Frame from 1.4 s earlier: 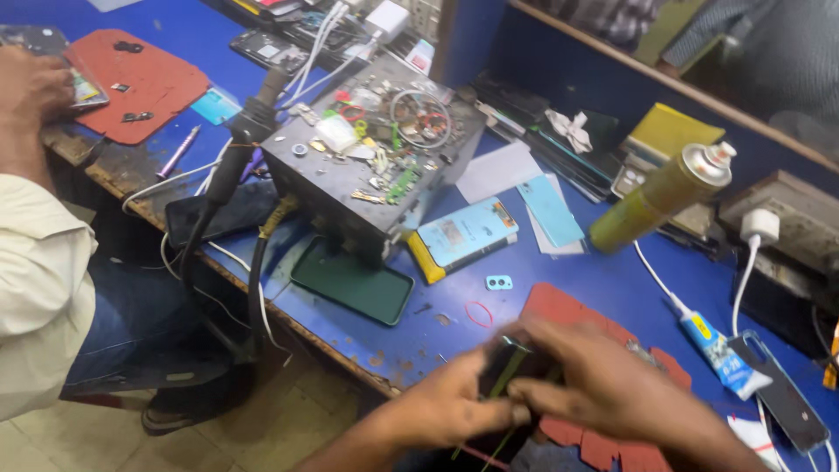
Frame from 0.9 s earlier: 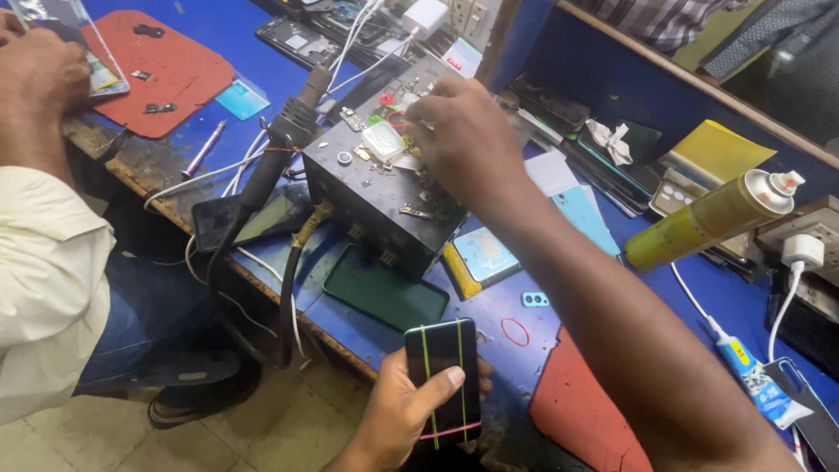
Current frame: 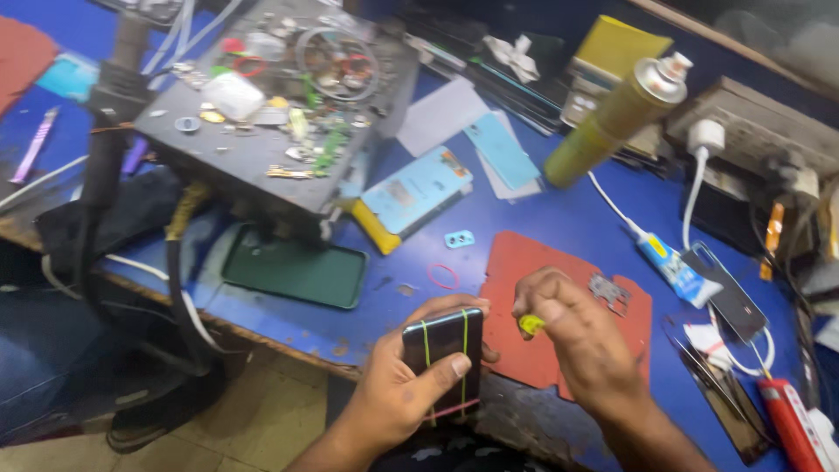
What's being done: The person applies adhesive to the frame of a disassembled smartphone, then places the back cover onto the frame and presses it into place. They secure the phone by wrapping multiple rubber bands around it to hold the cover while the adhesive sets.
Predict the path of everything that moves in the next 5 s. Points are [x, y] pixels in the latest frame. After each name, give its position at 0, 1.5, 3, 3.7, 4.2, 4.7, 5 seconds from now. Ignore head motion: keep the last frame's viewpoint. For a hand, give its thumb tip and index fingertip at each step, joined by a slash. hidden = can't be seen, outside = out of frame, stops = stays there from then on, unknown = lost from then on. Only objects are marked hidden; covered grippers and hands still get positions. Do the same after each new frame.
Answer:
light blue smartphone: [443, 364] [590, 371] [608, 385] [500, 314] [421, 305] [409, 296] [408, 296]
yellow rubber band: [530, 323] [677, 371] [613, 382] [489, 268] [410, 270] [400, 260] [398, 261]
left hand: [468, 362]/[478, 306] [615, 364]/[620, 352] [596, 398]/[602, 376] [534, 323]/[541, 294] [443, 312]/[457, 293] [429, 304]/[444, 284] [426, 302]/[441, 282]
right hand: [543, 308]/[531, 317] [830, 379]/[820, 422] [616, 396]/[634, 357] [527, 357]/[516, 335] [313, 67]/[306, 56] [213, 55]/[202, 38] [208, 59]/[227, 48]

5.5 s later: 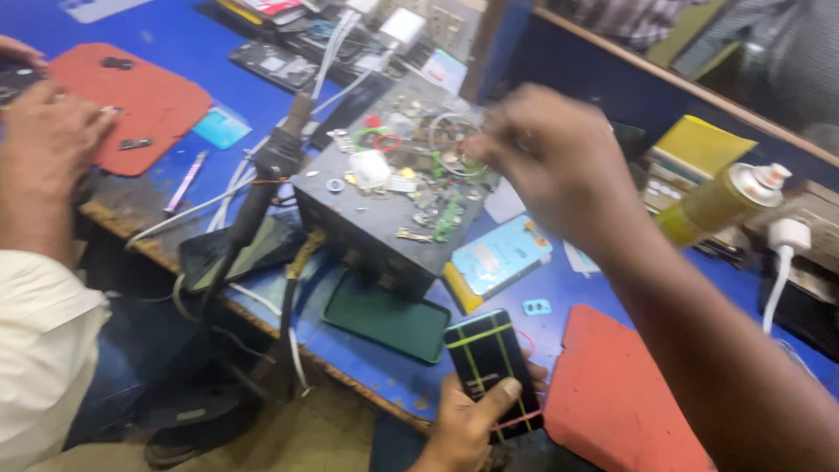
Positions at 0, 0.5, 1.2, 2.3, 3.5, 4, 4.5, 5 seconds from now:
light blue smartphone: [494, 374] [570, 425] outside outside outside outside outside outside
yellow rubber band: [480, 336] [567, 385] hidden [747, 441] outside outside outside [734, 460]
green rubber band: [480, 168] [653, 433] outside outside outside outside outside outside
left hand: [517, 383]/[524, 350] [597, 448]/[606, 420] outside outside outside outside outside [686, 444]/outside
right hand: [478, 155]/[498, 149] [693, 428]/[680, 442] outside/[746, 471] outside outside outside outside outside

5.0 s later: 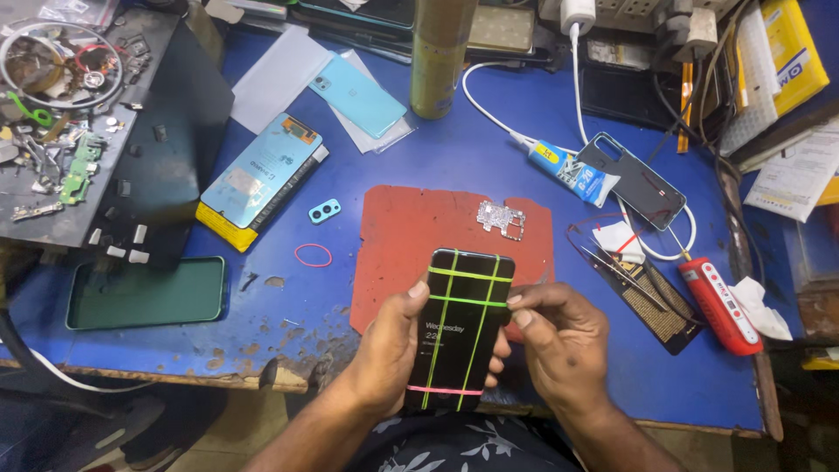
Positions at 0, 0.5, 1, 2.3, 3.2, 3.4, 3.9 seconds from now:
light blue smartphone: [460, 328] [384, 300] [224, 334] [318, 281] [410, 302] [419, 277] [415, 313]
yellow rubber band: [469, 275] [363, 258] [181, 304] [236, 287] hidden hidden hidden
green rubber band: [467, 302] [380, 275] [201, 320] [273, 283] hidden hidden hidden
pink rubber band: [312, 254] [312, 254] [299, 250] [353, 281] [410, 297] [418, 277] [487, 290]
left hand: [417, 281]/[492, 311] [336, 290]/[399, 269] [216, 324]/[247, 285] [285, 332]/[230, 246] [415, 307]/[420, 268] [401, 308]/[397, 268] [431, 328]/[444, 308]
right hand: [525, 322]/[521, 310] [460, 299]/[452, 282] [304, 262]/[309, 248] [358, 297]/[352, 285] [516, 307]/[473, 254] [432, 308]/[446, 290] [540, 280]/[514, 255]

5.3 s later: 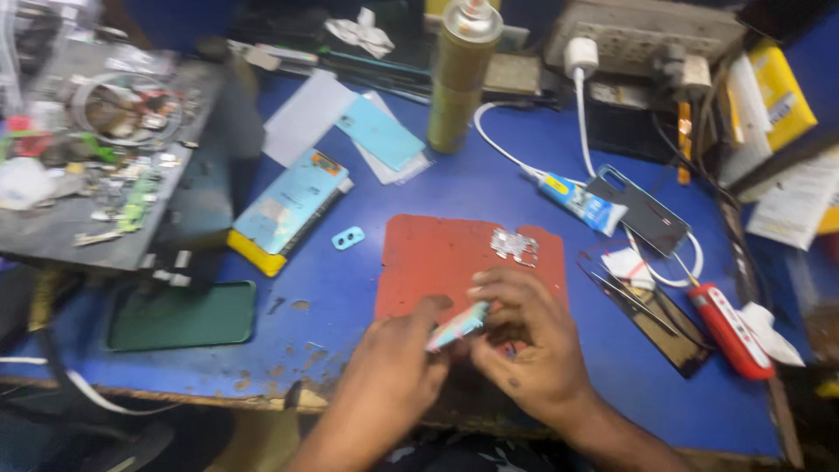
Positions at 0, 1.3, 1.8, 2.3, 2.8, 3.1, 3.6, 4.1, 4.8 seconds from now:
light blue smartphone: [458, 328] [442, 346] [435, 314] [441, 334] [396, 347] [384, 348] [327, 353] [193, 357] [77, 403]
yellow rubber band: hidden [433, 410] [369, 334] [356, 350] [338, 371] [322, 375] [279, 394] [154, 363] [42, 403]
green rubber band: hidden [435, 388] [395, 323] [384, 341] [369, 364] [350, 361] [307, 384] [183, 362] [64, 404]
pink rubber band: [461, 330] [445, 333] [456, 308] [465, 328] [429, 342] [415, 345] [357, 343] [235, 358] [115, 394]
left hand: [440, 363]/[442, 312] [401, 316]/[461, 307] [410, 337]/[412, 313] [403, 352]/[412, 329] [370, 369]/[350, 336] [357, 372]/[322, 345] [316, 390]/[293, 368] [160, 370]/[169, 332] [91, 389]/[95, 360]
right hand: [470, 340]/[479, 299] [497, 339]/[489, 333] [500, 308]/[502, 284] [491, 341]/[476, 318] [446, 365]/[444, 349] [441, 382]/[427, 366] [384, 368]/[373, 349] [276, 354]/[279, 335] outside

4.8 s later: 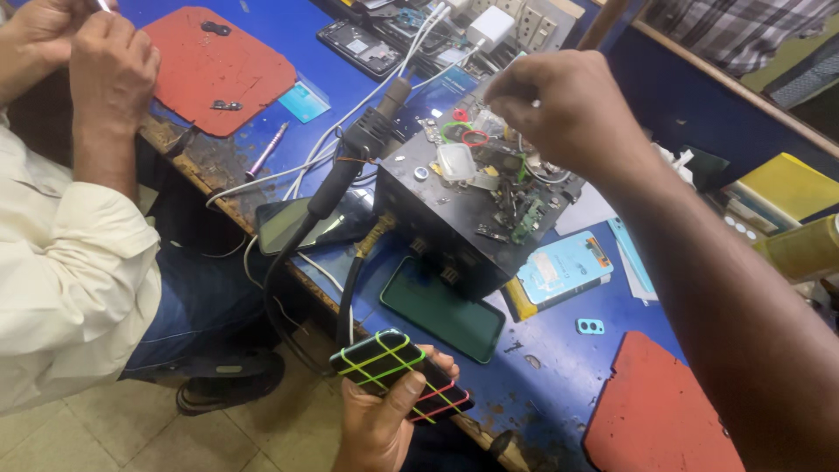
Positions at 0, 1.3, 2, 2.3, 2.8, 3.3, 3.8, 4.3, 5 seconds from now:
light blue smartphone: [401, 376] [399, 368] [440, 385] [517, 428] outside outside outside outside outside
yellow rubber band: [375, 358] [379, 346] [423, 335] [513, 378] outside outside outside [750, 447] outside
green rubber band: [391, 370] [397, 359] [432, 359] [515, 403] outside outside outside [735, 471] hidden
pink rubber band: [435, 391] [432, 383] [462, 407] [541, 462] outside outside outside outside hidden
green rubber band: hidden [479, 142] [555, 209] [564, 402] outside outside outside outside outside
left hand: [420, 373]/[426, 347] [418, 368]/[424, 343] [458, 387]/[470, 352] [534, 438]/[548, 392] outside outside outside outside outside
right hand: [495, 104]/[491, 92] [486, 122]/[478, 107] [571, 219]/[570, 211] [573, 410]/[572, 406] outside outside outside outside outside

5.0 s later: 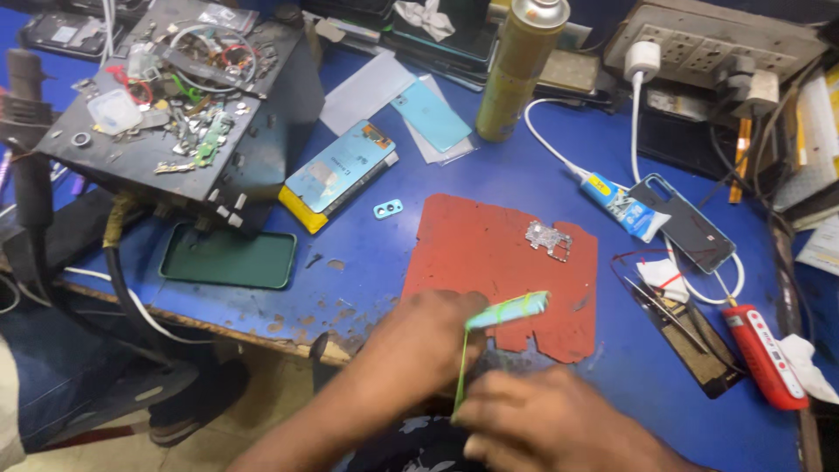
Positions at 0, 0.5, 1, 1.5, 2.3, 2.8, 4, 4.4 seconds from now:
light blue smartphone: [502, 312] [505, 324] [505, 326] [496, 303] [484, 296] [503, 269] [525, 308] [523, 322]
yellow rubber band: [528, 305] [547, 319] [526, 283] [507, 253] [486, 241] [486, 232] [510, 248] [520, 281]
green rubber band: hidden hidden hidden [502, 277] [484, 266] [492, 253] [516, 274] [521, 304]
pink rubber band: hidden hidden hidden [489, 331] [485, 322] [514, 300] [534, 332] [526, 353]
green rubber band: [463, 367] [585, 322] [489, 335] [498, 305] [486, 296] [502, 275] [525, 305] [525, 330]
left hand: [474, 340]/[473, 321] [511, 357]/[526, 329] [463, 340]/[469, 320] [472, 272]/[528, 284] [431, 273]/[498, 280] [485, 284]/[477, 233] [480, 275]/[482, 226] [472, 282]/[486, 250]
right hand: [489, 445]/[482, 415] [633, 296]/[618, 311] [494, 362]/[495, 320] [553, 316]/[550, 302] [554, 323]/[545, 310] [521, 328]/[520, 264] [582, 313]/[496, 306] [581, 342]/[489, 324]

